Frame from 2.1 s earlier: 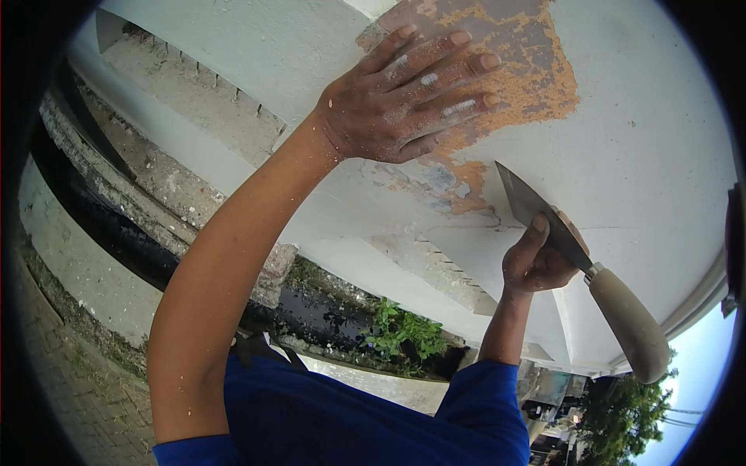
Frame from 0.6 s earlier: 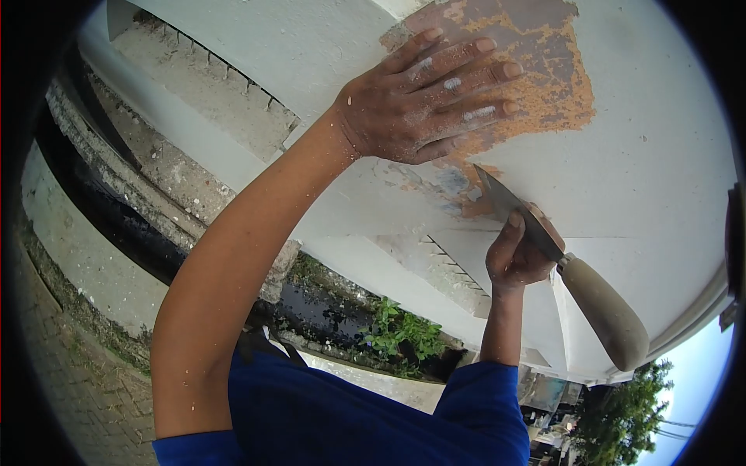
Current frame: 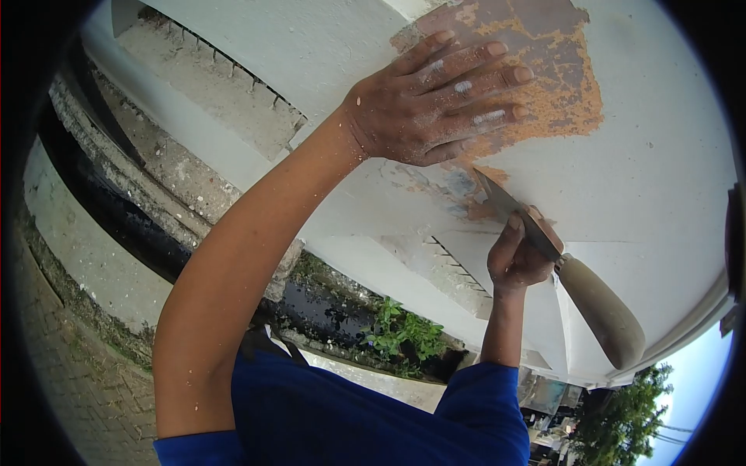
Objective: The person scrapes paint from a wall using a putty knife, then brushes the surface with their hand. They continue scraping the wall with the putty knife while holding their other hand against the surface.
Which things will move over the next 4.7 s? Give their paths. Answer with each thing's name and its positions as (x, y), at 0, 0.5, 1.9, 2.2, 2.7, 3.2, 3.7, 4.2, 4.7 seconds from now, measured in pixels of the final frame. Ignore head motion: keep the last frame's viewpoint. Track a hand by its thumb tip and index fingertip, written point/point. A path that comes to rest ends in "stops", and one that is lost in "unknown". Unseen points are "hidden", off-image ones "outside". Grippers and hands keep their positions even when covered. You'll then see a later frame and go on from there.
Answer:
putty knife with beige handle: (559, 260) (572, 275) (570, 274) (557, 275) (589, 268) (575, 282) (597, 279) (592, 267) (548, 253)
right hand: (513, 218)/(533, 214) (529, 229)/(546, 225) (527, 235)/(544, 230) (517, 236)/(534, 230) (541, 225)/(558, 218) (541, 225)/(561, 221) (546, 222)/(570, 220) (537, 219)/(562, 218) (507, 215)/(528, 206)

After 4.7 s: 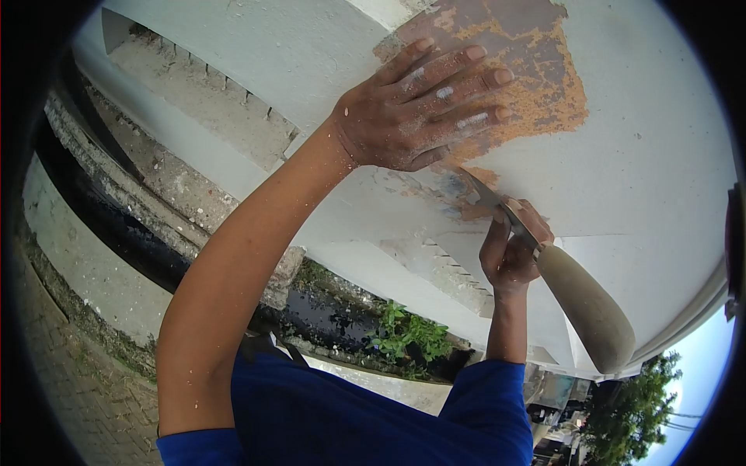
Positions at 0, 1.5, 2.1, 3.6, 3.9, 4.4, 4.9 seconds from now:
putty knife with beige handle: (540, 249) (404, 426) (421, 427) (379, 447) (397, 417) (465, 324) (477, 293)
left hand: (458, 138)/(500, 118) (384, 266)/(416, 271) (455, 257)/(511, 268) (370, 258)/(377, 252) (562, 161)/(615, 173) (565, 133)/(605, 119) (567, 122)/(612, 124)
right hand: (497, 214)/(517, 204) (385, 427)/(388, 422) (404, 428)/(405, 425) (357, 445)/(361, 441) (375, 418)/(379, 413) (425, 327)/(438, 316) (436, 291)/(448, 280)

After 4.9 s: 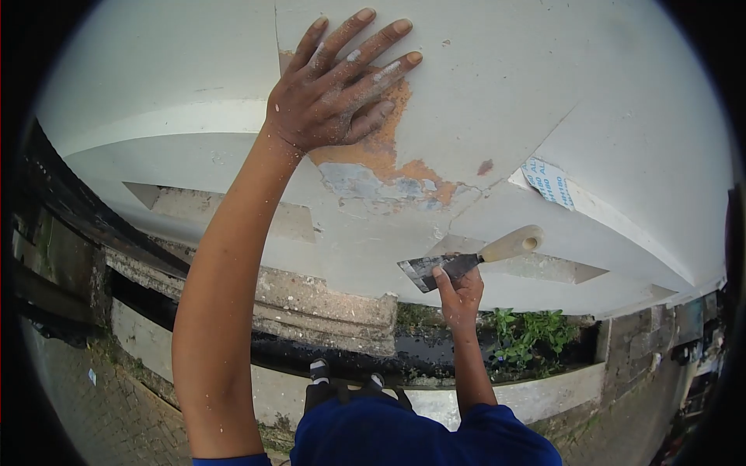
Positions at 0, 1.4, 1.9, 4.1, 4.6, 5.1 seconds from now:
putty knife with beige handle: (478, 257) (532, 235) (535, 197) hidden hidden (551, 202)
left hand: (392, 100)/(417, 65) (378, 93)/(376, 48) (365, 79)/(372, 48) unknown
right hand: (439, 271)/(446, 258) (484, 238)/(497, 223) (491, 194)/(505, 182) unknown

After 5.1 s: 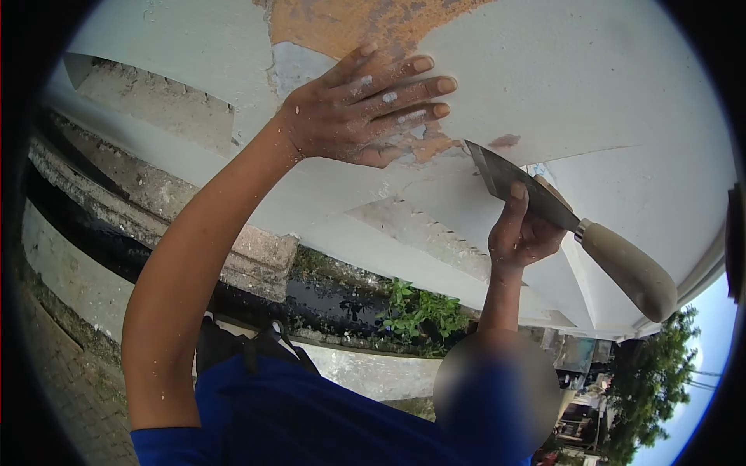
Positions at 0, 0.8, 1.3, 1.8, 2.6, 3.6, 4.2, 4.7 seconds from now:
putty knife with beige handle: (578, 227) (585, 244) (581, 246) (584, 240) (579, 226) (569, 225) (564, 227) (598, 230)
right hand: (507, 189)/(531, 183) (507, 190)/(532, 182) (529, 194)/(552, 191) (506, 185)/(531, 178) (499, 181)/(523, 173) (488, 177)/(508, 167) (505, 183)/(532, 174) (523, 188)/(551, 182)

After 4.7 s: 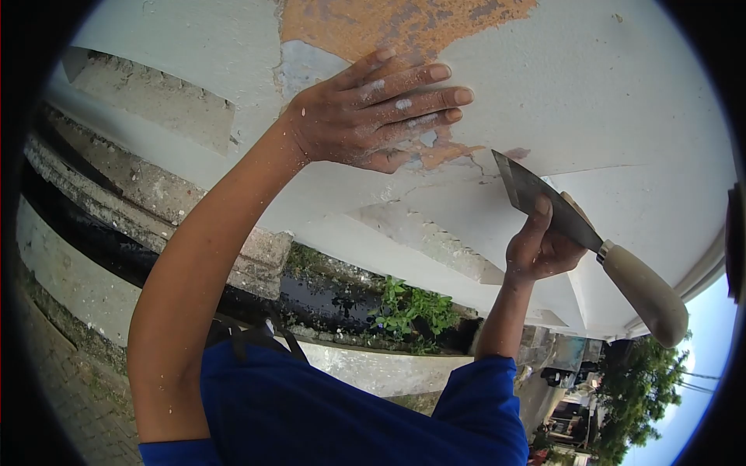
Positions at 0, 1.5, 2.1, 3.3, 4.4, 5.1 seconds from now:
putty knife with beige handle: (601, 248) (570, 241) (580, 244) (593, 240) (549, 238) (511, 240)
right hand: (532, 203)/(559, 199) (527, 203)/(554, 198) (528, 207)/(551, 204) (513, 197)/(537, 190) (499, 197)/(523, 190) (476, 193)/(496, 186)

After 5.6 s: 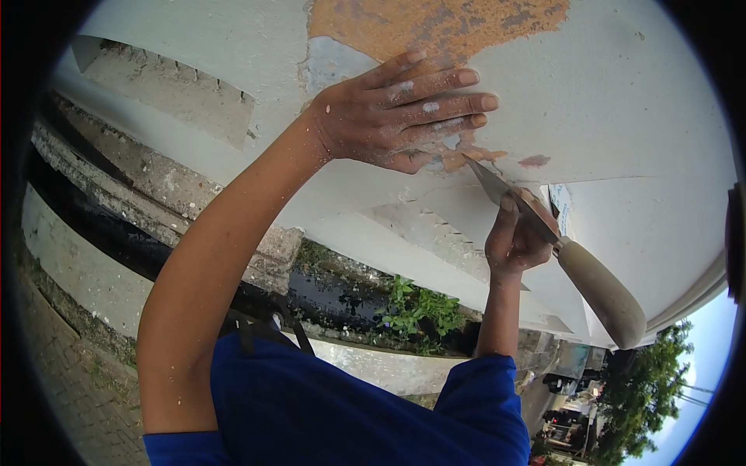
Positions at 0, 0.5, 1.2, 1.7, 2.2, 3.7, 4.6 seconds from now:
putty knife with beige handle: (557, 243) (518, 230) (577, 234) (551, 217) (530, 220) (547, 217) (566, 227)
right hand: (507, 199)/(527, 194) (491, 195)/(512, 190) (500, 190)/(523, 182) (495, 190)/(514, 182) (492, 186)/(512, 175) (492, 181)/(510, 170) (486, 184)/(511, 174)

